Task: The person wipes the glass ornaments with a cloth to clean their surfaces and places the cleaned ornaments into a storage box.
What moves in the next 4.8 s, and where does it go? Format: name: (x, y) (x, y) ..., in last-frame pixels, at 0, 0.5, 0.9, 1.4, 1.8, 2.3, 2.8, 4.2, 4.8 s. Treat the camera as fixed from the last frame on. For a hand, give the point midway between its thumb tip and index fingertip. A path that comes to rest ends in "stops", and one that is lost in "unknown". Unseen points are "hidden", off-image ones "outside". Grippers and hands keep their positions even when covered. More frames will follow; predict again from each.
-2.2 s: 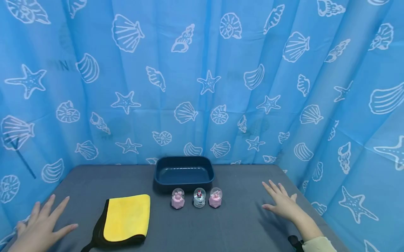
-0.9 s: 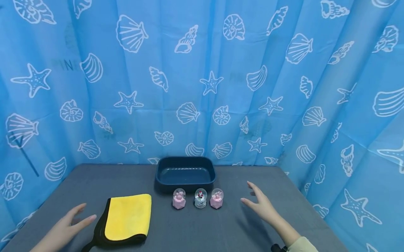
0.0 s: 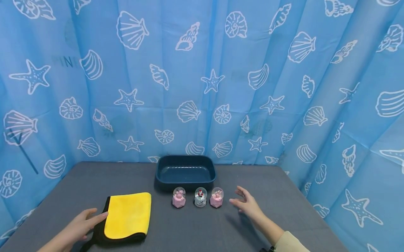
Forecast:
yellow cloth with black trim: (125, 217) (125, 217) (126, 217) (127, 217) (127, 215) (124, 216) (126, 211) (139, 192) (145, 189)
pink-based glass snow globe: (217, 197) (217, 197) (217, 197) (216, 197) (217, 197) (219, 198) (220, 193) (202, 185) (196, 188)
right hand: (237, 193) (229, 193) (224, 194) (220, 195) (219, 198) (222, 200) (220, 195) (201, 185) (195, 188)

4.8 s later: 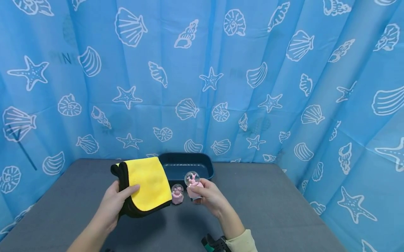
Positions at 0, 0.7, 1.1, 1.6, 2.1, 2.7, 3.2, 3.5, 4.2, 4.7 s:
yellow cloth with black trim: (143, 185) (159, 183) (171, 175) (173, 178) (170, 179) (161, 179) (163, 179) (172, 184) (166, 181) (163, 181)
pink-based glass snow globe: (194, 185) (182, 187) (182, 185) (188, 181) (182, 183) (176, 180) (178, 180) (187, 180) (180, 186) (177, 188)
left hand: (141, 182) (160, 179) (180, 178) (177, 170) (177, 168) (164, 168) (166, 165) (179, 172) (168, 168) (161, 167)
right hand: (193, 185) (183, 185) (184, 181) (184, 176) (178, 178) (178, 179) (184, 175) (185, 178) (179, 184) (182, 182)

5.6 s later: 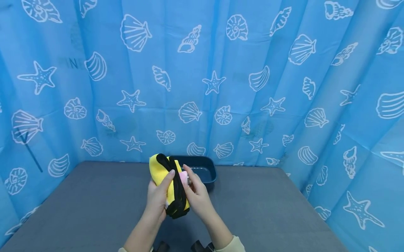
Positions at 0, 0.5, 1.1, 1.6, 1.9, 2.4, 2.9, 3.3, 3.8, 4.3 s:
pink-based glass snow globe: (183, 178) (185, 175) (183, 177) (187, 172) (187, 171) (187, 172) (183, 178) (184, 172) (186, 170) (187, 174)
left hand: (173, 170) (171, 168) (166, 164) (174, 164) (175, 165) (173, 164) (164, 163) (164, 164) (174, 167) (174, 166)
right hand: (186, 173) (186, 175) (191, 175) (188, 172) (191, 166) (187, 170) (186, 172) (192, 168) (190, 168) (187, 173)

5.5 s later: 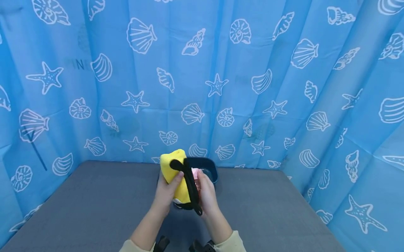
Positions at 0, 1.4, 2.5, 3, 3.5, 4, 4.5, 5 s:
yellow cloth with black trim: (180, 179) (176, 183) (168, 182) (181, 188) (178, 188) (172, 186) (174, 184) (181, 188)
pink-based glass snow globe: (196, 176) (192, 179) (185, 182) (196, 187) (192, 183) (189, 184) (191, 177) (197, 185)
left hand: (182, 168) (177, 169) (166, 168) (184, 173) (180, 172) (172, 171) (173, 170) (185, 173)
right hand: (199, 171) (195, 176) (190, 178) (194, 176) (192, 176) (195, 175) (196, 172) (197, 178)

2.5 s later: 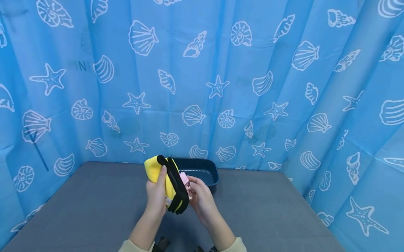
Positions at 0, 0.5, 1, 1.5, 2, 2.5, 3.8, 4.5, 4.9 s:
yellow cloth with black trim: (169, 183) (181, 189) (178, 189) (173, 187) (175, 185) (182, 189) (172, 181) (177, 186) (176, 186)
pink-based glass snow globe: (186, 183) (197, 188) (193, 184) (190, 185) (192, 179) (198, 186) (192, 179) (189, 184) (188, 183)
left hand: (167, 169) (185, 175) (181, 173) (173, 172) (174, 171) (186, 174) (171, 168) (181, 173) (176, 170)
right hand: (191, 180) (195, 178) (193, 177) (196, 177) (197, 174) (197, 179) (200, 176) (192, 176) (190, 178)

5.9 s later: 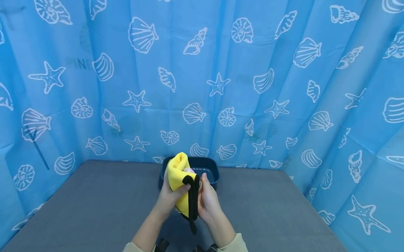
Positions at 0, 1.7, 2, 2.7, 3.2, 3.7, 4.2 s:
yellow cloth with black trim: (183, 185) (182, 187) (179, 186) (180, 189) (177, 187) (175, 192) (178, 193)
left hand: (188, 174) (190, 178) (185, 176) (183, 173) (177, 172) (176, 175) (180, 178)

